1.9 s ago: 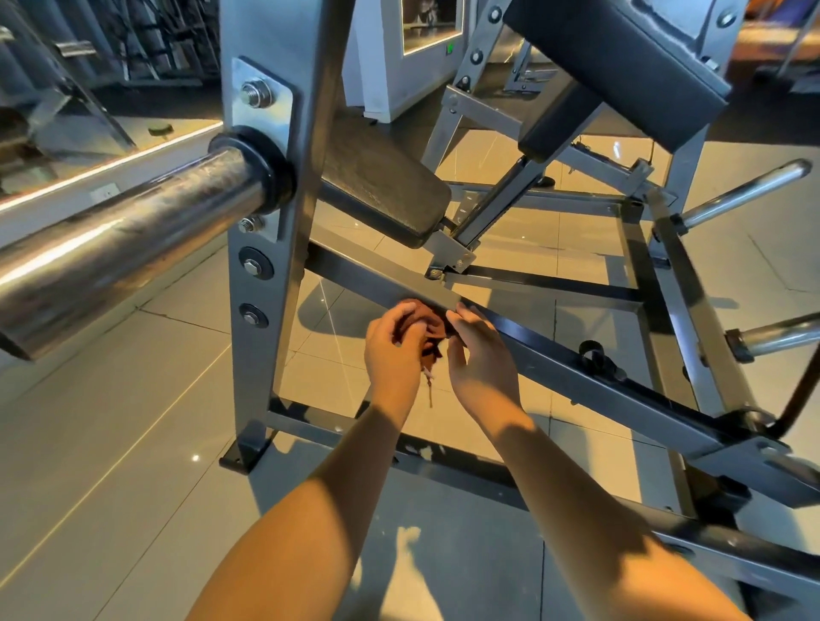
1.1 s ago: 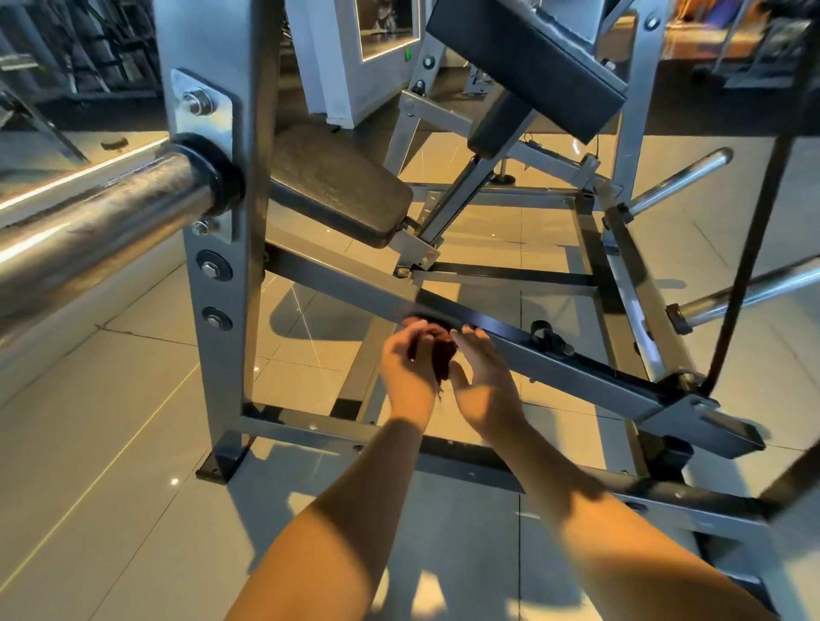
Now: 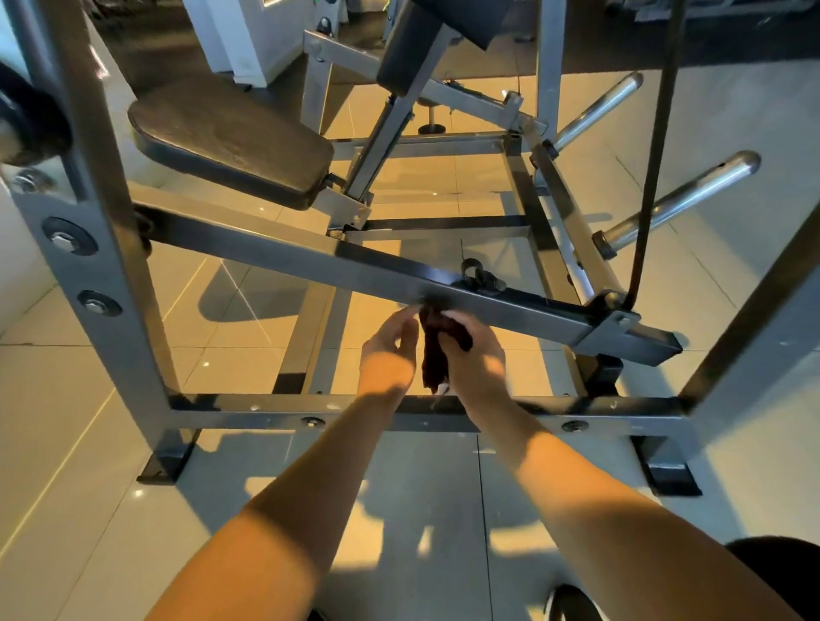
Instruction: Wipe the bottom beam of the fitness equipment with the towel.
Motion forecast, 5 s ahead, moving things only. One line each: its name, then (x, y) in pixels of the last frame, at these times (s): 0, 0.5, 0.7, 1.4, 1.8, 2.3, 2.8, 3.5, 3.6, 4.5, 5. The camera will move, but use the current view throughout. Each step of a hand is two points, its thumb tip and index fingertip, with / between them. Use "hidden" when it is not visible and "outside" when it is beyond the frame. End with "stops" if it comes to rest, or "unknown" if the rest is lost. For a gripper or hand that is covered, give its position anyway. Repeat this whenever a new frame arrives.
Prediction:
reddish-brown towel: (438, 342) (410, 329) (435, 329) (373, 316) (361, 301) (359, 279) (416, 323) (486, 319) (489, 323) (327, 490) (258, 477)
left hand: (409, 322)/(419, 307) (388, 308)/(396, 304) (391, 307)/(392, 297) (346, 298)/(345, 282) (337, 301)/(348, 283) (359, 302)/(358, 278) (406, 320)/(410, 298) (462, 321)/(459, 293) (467, 321)/(468, 298) (297, 453)/(311, 441) (241, 459)/(246, 451)
right hand: (448, 331)/(446, 312) (411, 313)/(413, 296) (439, 317)/(446, 297) (373, 298)/(374, 279) (362, 285)/(361, 265) (361, 274)/(359, 255) (419, 322)/(416, 292) (494, 311)/(495, 294) (496, 319)/(495, 300) (334, 474)/(319, 446) (266, 457)/(243, 442)

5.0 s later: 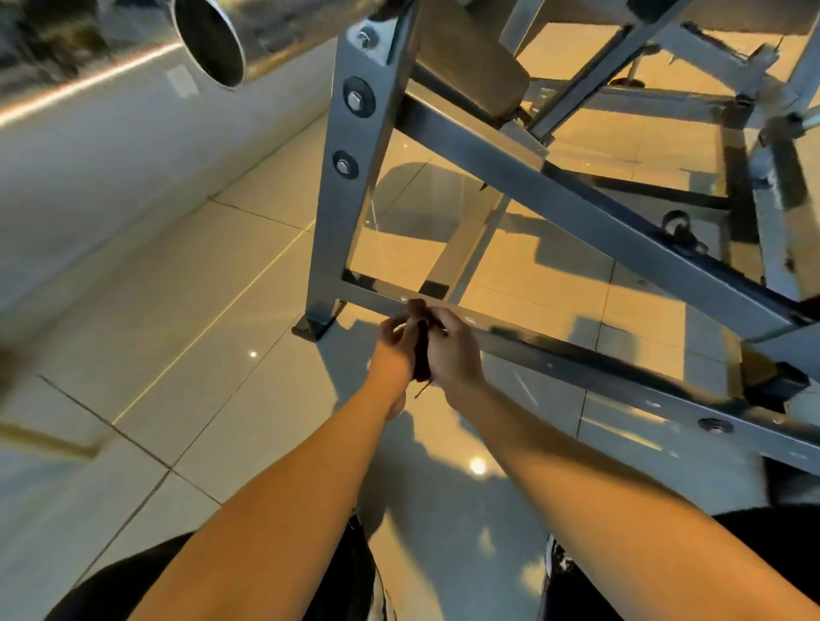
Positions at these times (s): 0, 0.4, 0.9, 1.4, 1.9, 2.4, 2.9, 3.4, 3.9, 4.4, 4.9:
reddish-brown towel: (420, 341) (399, 312) (418, 303) (421, 305) (426, 306) (413, 299) (425, 304) (406, 334) (426, 335) (412, 327) (409, 326)
left hand: (414, 321)/(414, 319) (395, 311)/(402, 309) (423, 315)/(425, 301) (422, 323)/(428, 303) (424, 322)/(431, 305) (420, 311)/(422, 299) (434, 317)/(436, 306) (394, 331)/(391, 320) (420, 328)/(418, 318) (403, 319)/(403, 311) (399, 318)/(400, 309)
right hand: (433, 327)/(417, 309) (431, 313)/(423, 305) (437, 312)/(427, 300) (444, 318)/(434, 301) (448, 319)/(432, 310) (441, 321)/(437, 303) (449, 317)/(438, 302) (443, 328)/(437, 307) stops

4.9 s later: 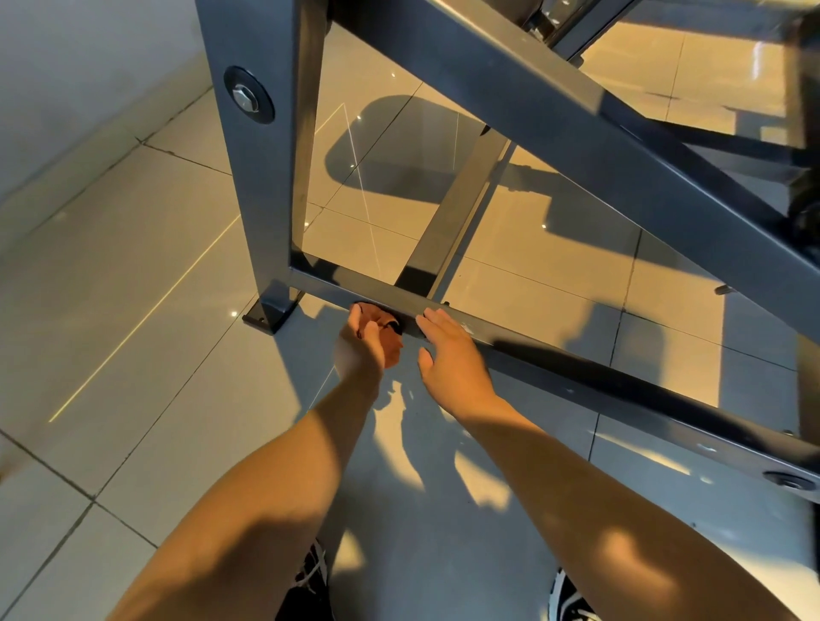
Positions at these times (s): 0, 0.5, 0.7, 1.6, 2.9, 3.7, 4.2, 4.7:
reddish-brown towel: (383, 333) (393, 331) (418, 342) (436, 311) (477, 325) (463, 332) (512, 342) (567, 377)
left hand: (369, 323)/(370, 307) (376, 324)/(367, 305) (413, 349)/(412, 323) (460, 327)/(461, 306) (494, 349)/(507, 326) (470, 335)/(478, 313) (519, 345)/(530, 335) (569, 382)/(580, 378)
right hand: (425, 345)/(424, 309) (430, 347)/(422, 312) (432, 349)/(424, 318) (518, 377)/(529, 339) (519, 369)/(521, 340) (532, 383)/(543, 352) (554, 400)/(569, 369) (584, 412)/(584, 389)

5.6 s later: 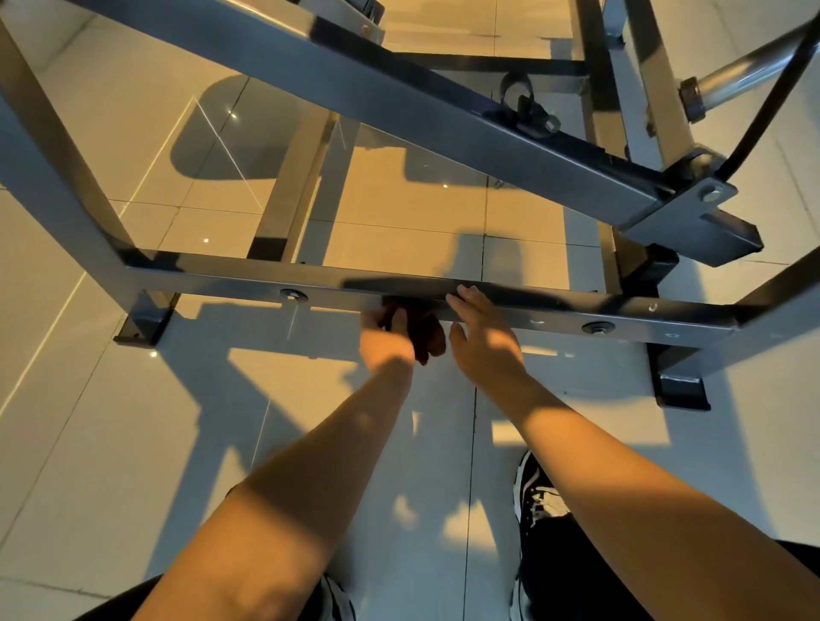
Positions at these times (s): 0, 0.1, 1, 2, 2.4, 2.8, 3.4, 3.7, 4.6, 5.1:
reddish-brown towel: (418, 328) (435, 327) (451, 331) (417, 326) (420, 333) (441, 339) (471, 362) (464, 376) (563, 307) (570, 304)
left hand: (400, 314)/(394, 311) (428, 319)/(422, 315) (446, 317)/(443, 310) (409, 323)/(406, 312) (407, 319)/(401, 316) (419, 319)/(414, 316) (465, 350)/(464, 349) (452, 358)/(449, 353) (474, 310)/(478, 295) (500, 319)/(500, 298)
right hand: (458, 322)/(453, 292) (457, 324)/(453, 293) (475, 336)/(476, 300) (468, 321)/(464, 292) (465, 329)/(461, 295) (474, 330)/(467, 295) (490, 363)/(480, 335) (475, 367)/(470, 342) (531, 314)/(534, 284) (555, 320)/(558, 297)

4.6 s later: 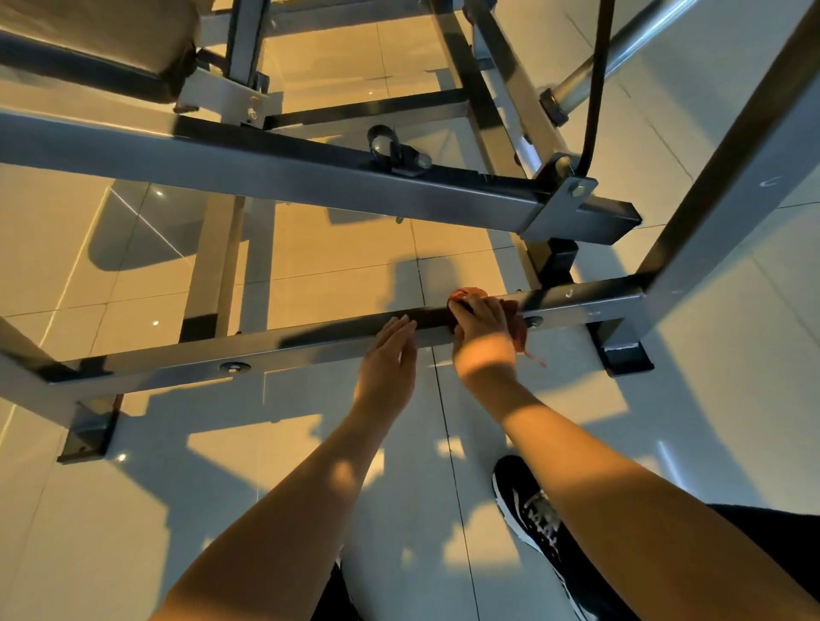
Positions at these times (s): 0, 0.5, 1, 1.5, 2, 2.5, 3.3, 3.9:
reddish-brown towel: (491, 314) (495, 310) (486, 308) (453, 318) (483, 347) (490, 346) (471, 353) (474, 343)
left hand: (410, 338)/(411, 322) (435, 340)/(432, 320) (442, 338)/(441, 319) (436, 342)/(439, 319) (447, 354)/(447, 330) (447, 355)/(445, 333) (438, 358)/(440, 329) (437, 358)/(439, 331)
right hand: (464, 328)/(460, 299) (485, 328)/(484, 305) (471, 326)/(472, 305) (444, 327)/(441, 310) (501, 344)/(496, 333) (492, 345)/(483, 333) (487, 355)/(478, 344) (474, 354)/(469, 343)

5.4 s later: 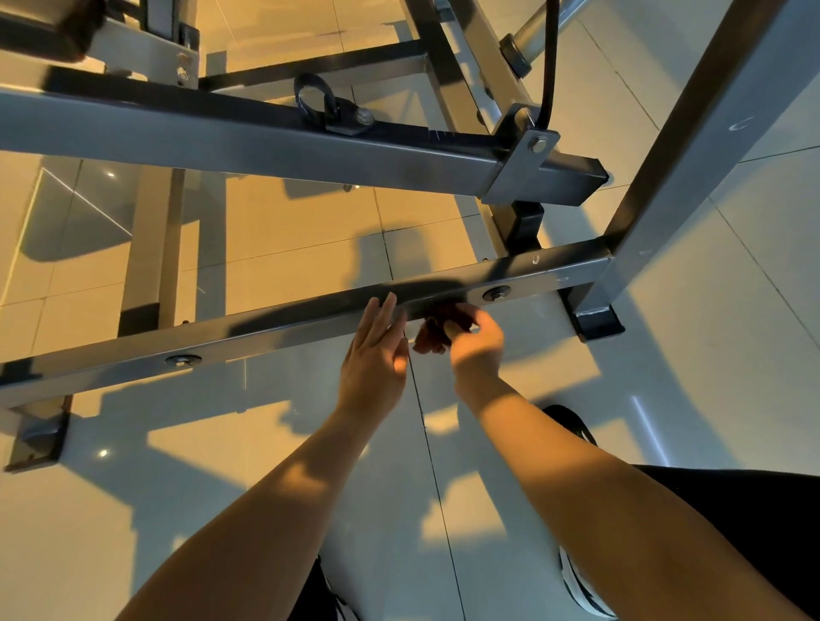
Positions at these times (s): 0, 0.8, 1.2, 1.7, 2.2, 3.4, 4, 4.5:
reddish-brown towel: (439, 328) (436, 325) (459, 313) (419, 315) (410, 309) (524, 275) (560, 282) (540, 265)
left hand: (398, 341)/(397, 311) (390, 341)/(394, 319) (370, 354)/(370, 335) (349, 343)/(346, 320) (350, 330)/(346, 313) (509, 282)/(510, 276) (511, 284)/(509, 265) (506, 281)/(509, 264)
right hand: (452, 326)/(447, 310) (455, 324)/(452, 309) (475, 305)/(482, 290) (434, 297)/(439, 279) (412, 299)/(405, 287) (519, 283)/(512, 277) (557, 276)/(554, 261) (537, 273)/(525, 253)

